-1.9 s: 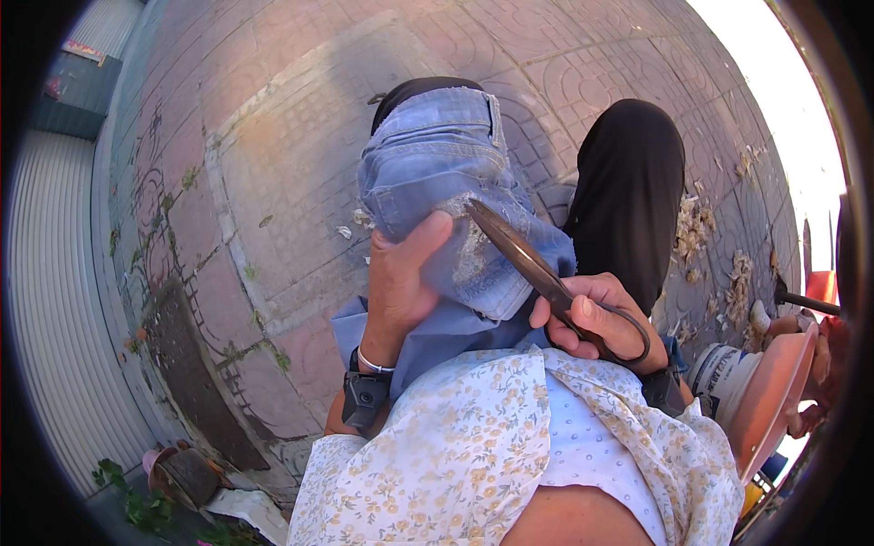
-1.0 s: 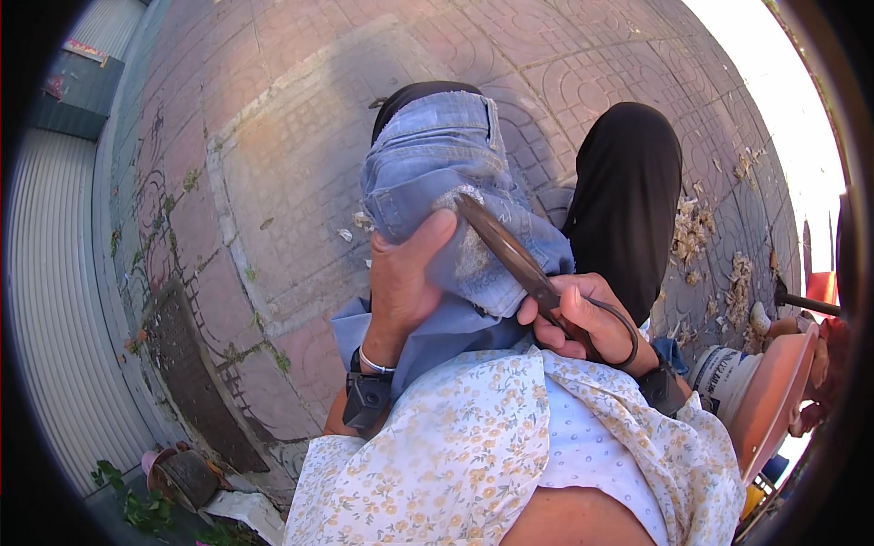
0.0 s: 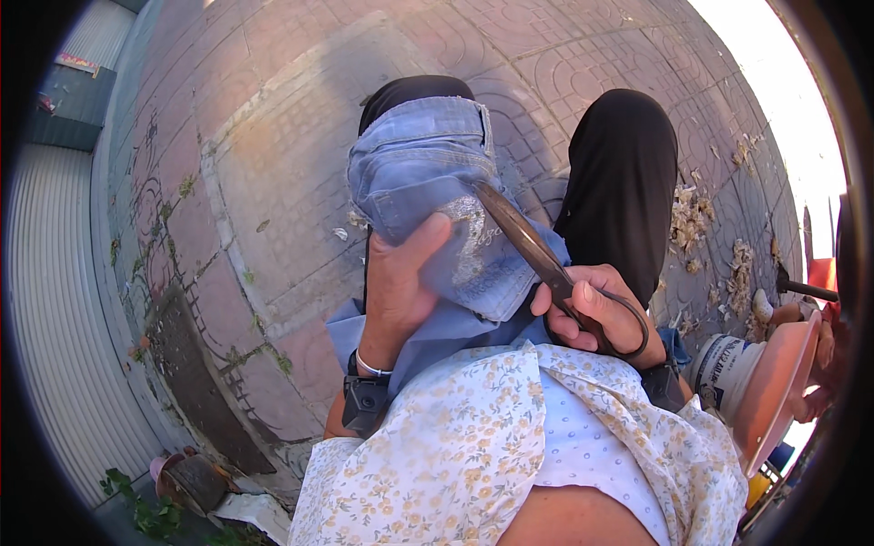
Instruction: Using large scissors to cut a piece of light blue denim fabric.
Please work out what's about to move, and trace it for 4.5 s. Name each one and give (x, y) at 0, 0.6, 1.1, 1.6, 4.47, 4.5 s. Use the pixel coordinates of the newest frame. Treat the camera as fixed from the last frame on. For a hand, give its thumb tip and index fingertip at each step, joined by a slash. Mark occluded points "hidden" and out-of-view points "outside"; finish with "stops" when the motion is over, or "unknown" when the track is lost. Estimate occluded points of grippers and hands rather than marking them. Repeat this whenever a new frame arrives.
large metal scissors: (559, 280) (558, 295) (560, 297) (563, 299) (561, 292) (560, 289)
light blue denim jeans: (447, 236) (451, 237) (453, 239) (455, 241) (461, 249) (461, 249)
right hand: (576, 283)/(542, 313) (577, 293)/(547, 326) (580, 293)/(548, 327) (583, 293)/(551, 330) (572, 295)/(545, 327) (573, 293)/(545, 325)

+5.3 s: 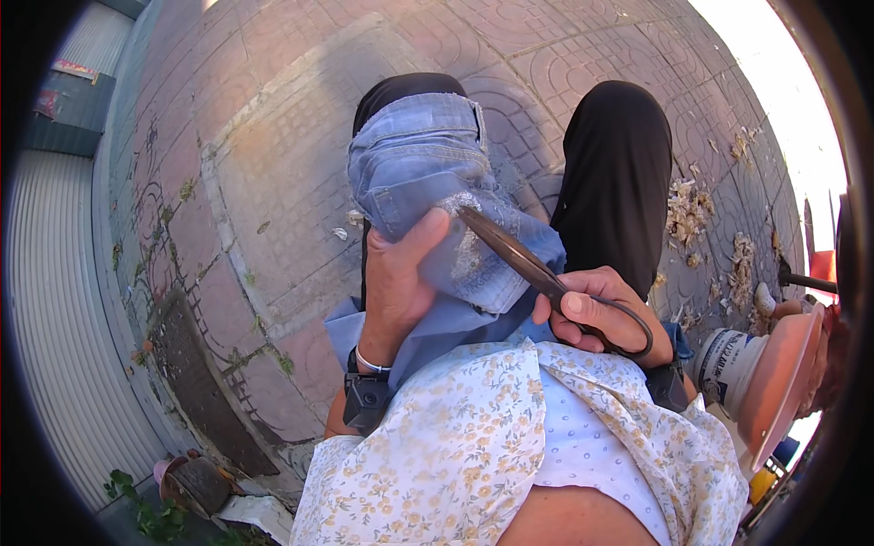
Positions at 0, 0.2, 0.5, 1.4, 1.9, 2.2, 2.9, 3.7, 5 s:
large metal scissors: (553, 288) (556, 289) (572, 204) (561, 284) (559, 284) (594, 191) (564, 284) (561, 288) (571, 289)
left hand: (438, 212)/(430, 176) (442, 216)/(434, 179) (455, 221)/(447, 181) unknown
right hand: (565, 293)/(544, 320) (568, 292)/(546, 321) (587, 202)/(545, 237) (575, 288)/(552, 316) (570, 288)/(549, 318) (611, 190)/(562, 223) (585, 287)/(556, 317) (579, 287)/(553, 322) (586, 290)/(563, 321)

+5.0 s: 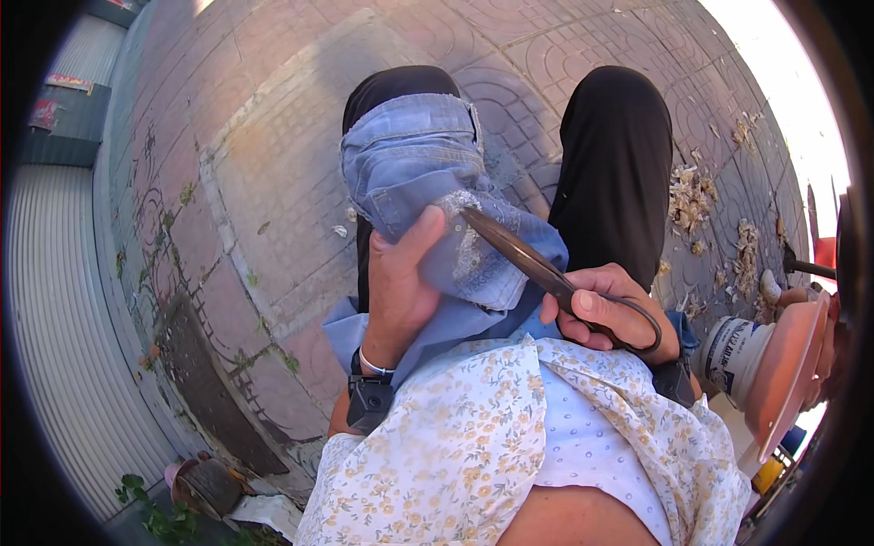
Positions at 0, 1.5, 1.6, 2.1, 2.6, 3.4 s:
large metal scissors: (561, 287) (552, 283) (553, 283) (556, 280) (533, 282) (558, 252)
right hand: (576, 288)/(554, 320) (566, 286)/(543, 319) (567, 287)/(542, 319) (569, 280)/(547, 318) (548, 278)/(515, 306) (574, 248)/(541, 281)

